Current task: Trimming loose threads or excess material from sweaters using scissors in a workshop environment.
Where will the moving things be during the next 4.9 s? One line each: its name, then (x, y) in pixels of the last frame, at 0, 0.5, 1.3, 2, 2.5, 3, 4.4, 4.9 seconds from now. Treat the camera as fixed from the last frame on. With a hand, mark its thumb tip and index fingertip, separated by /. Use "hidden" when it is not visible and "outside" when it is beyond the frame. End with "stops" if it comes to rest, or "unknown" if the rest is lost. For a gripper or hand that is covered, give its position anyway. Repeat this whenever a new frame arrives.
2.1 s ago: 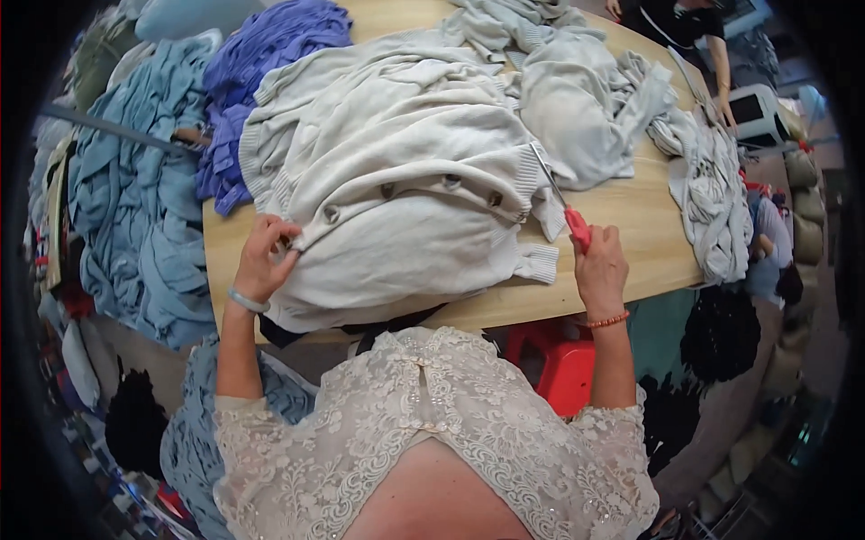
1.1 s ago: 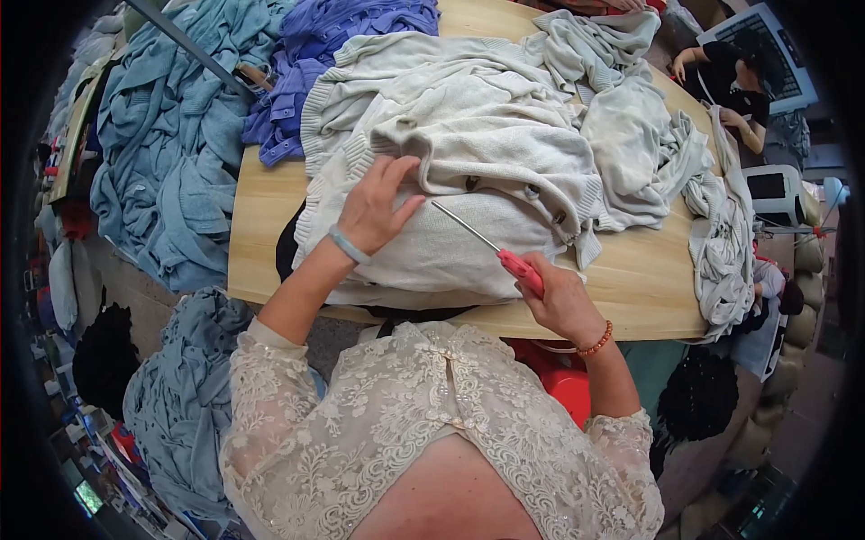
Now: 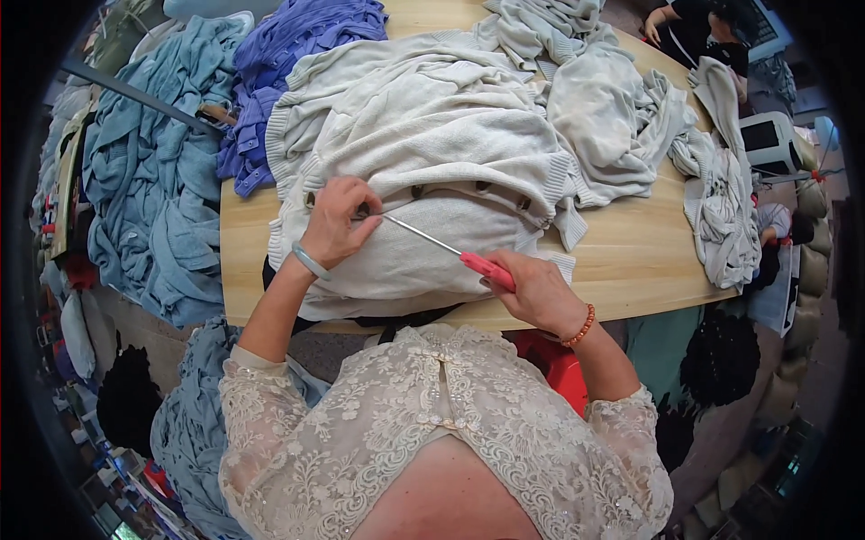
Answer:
red-handled tool with long metal nozzle: (476, 262) (503, 260) (551, 270) (565, 291) (574, 300) (589, 297) (370, 46) hidden
light grey buttoned cardigan: (372, 67) (372, 67) (372, 67) (372, 67) (372, 67) (372, 67) (341, 61) (392, 9)
left hand: (381, 218)/(378, 202) (406, 179)/(404, 169) (482, 188)/(486, 171) (512, 210)/(514, 208) (531, 218)/(530, 213) (540, 226)/(537, 224) (189, 9)/(194, 9) unknown
right hand: (492, 283)/(495, 265) (516, 283)/(522, 271) (555, 289)/(559, 278) (567, 314)/(574, 305) (576, 318)/(581, 311) (585, 314)/(593, 307) (355, 118)/(390, 76) (313, 22)/(334, 1)

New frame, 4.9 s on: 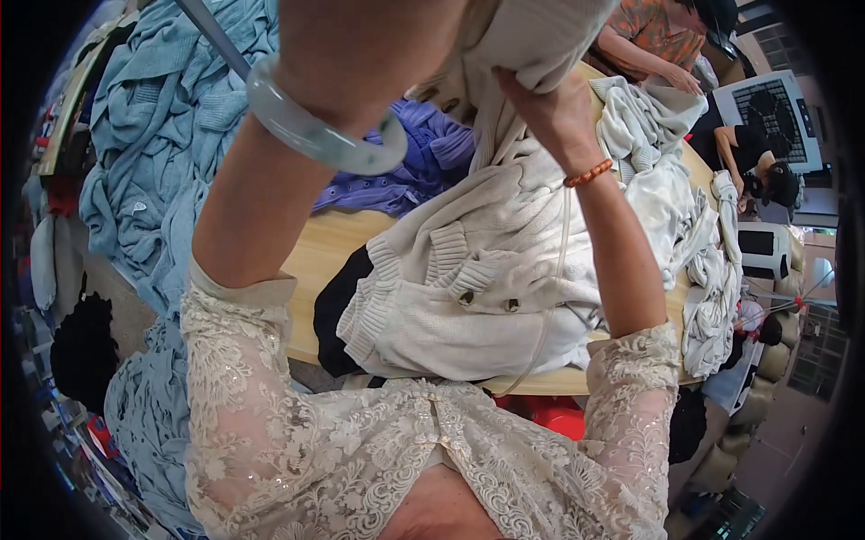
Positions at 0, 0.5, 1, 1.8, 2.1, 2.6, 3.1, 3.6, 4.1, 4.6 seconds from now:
red-handled tool with long metal nozzle: hidden hidden hidden (589, 294) (598, 284) (702, 326) (610, 289) (651, 303) (645, 258) (657, 341)
light grey buttoned cardigan: (520, 61) (539, 37) (667, 185) (523, 219) (544, 224) (540, 298) (517, 256) (528, 256) (509, 263) (498, 236)

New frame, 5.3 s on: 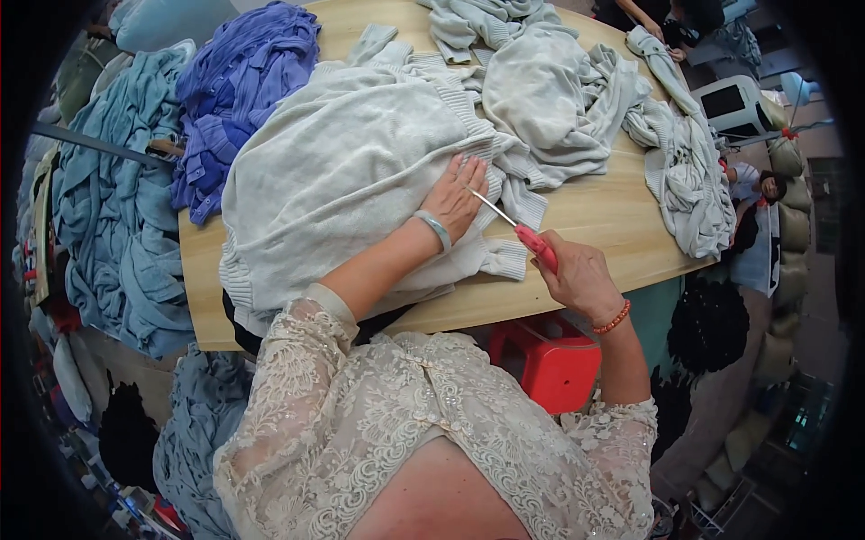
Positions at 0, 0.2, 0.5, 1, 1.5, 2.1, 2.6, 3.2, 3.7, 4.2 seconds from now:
red-handled tool with long metal nozzle: (530, 240) (470, 246) (458, 250) (333, 287) (355, 286) (470, 273) (504, 277) (508, 252) (492, 240) (481, 235)
light grey buttoned cardigan: (358, 182) (355, 183) (347, 195) (335, 198) (320, 203) (376, 190) (371, 189) (353, 190) (344, 188) (338, 186)
left hand: (469, 209)/(483, 179) (472, 206)/(482, 181) (430, 242)/(425, 190) (278, 276)/(258, 241) (262, 286)/(248, 249) (257, 162)/(270, 173) (261, 178)/(266, 181) (241, 171)/(245, 179) (285, 185)/(292, 174) (258, 109)/(265, 116)
right hand: (539, 261)/(543, 244) (496, 266)/(494, 246) (478, 272)/(481, 254) (364, 301)/(360, 284) (372, 309)/(378, 291) (465, 296)/(473, 279) (499, 297)/(503, 277) (507, 271)/(510, 251) (493, 258)/(489, 236) (497, 257)/(498, 240)

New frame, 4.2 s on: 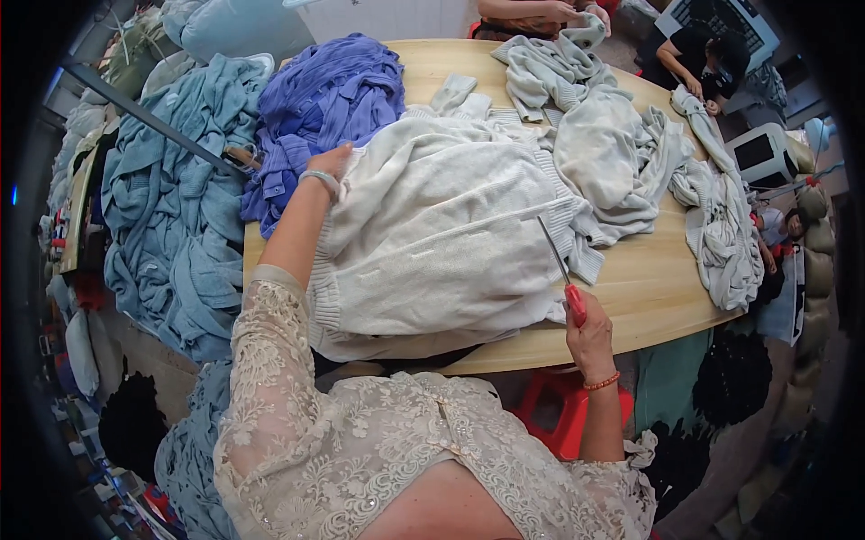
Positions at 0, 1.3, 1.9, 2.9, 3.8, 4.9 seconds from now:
red-handled tool with long metal nozzle: (573, 298) (545, 61) (621, 329) (523, 348) (578, 341) (597, 342)
light grey buttoned cardigan: (446, 229) (473, 220) (480, 240) (483, 237) (486, 227) (478, 219)
left hand: (389, 139)/(393, 147) (370, 258)/(375, 248) (411, 291)/(414, 279) (459, 283)/(465, 274) (536, 268)/(545, 262) (568, 263)/(562, 263)
right hand: (583, 319)/(585, 305) (530, 106)/(541, 114) (618, 339)/(628, 323) (536, 367)/(545, 359) (580, 362)/(585, 354) (597, 359)/(602, 360)

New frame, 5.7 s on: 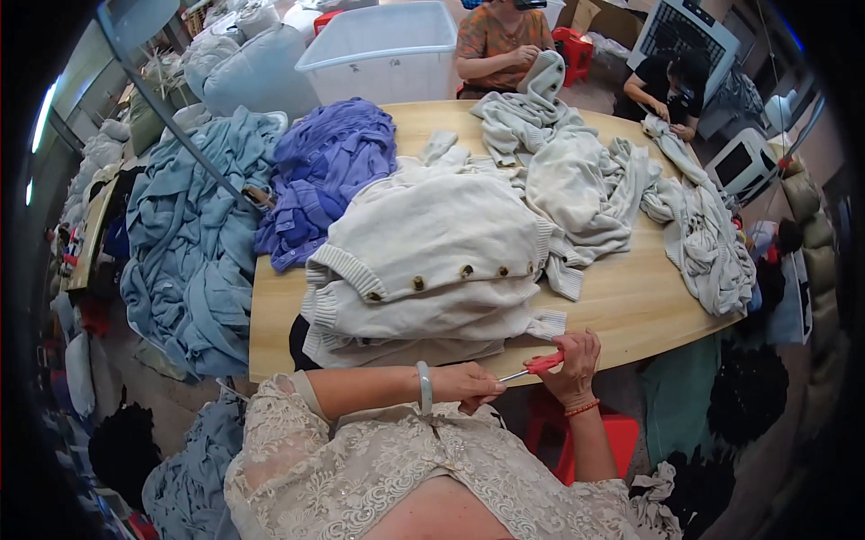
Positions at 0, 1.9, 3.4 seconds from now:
red-handled tool with long metal nozzle: (538, 364) (477, 383) (493, 394)
left hand: (505, 388)/(477, 404) (354, 468)/(388, 454) outside
right hand: (535, 358)/(557, 339) (484, 380)/(471, 364) (481, 401)/(484, 380)

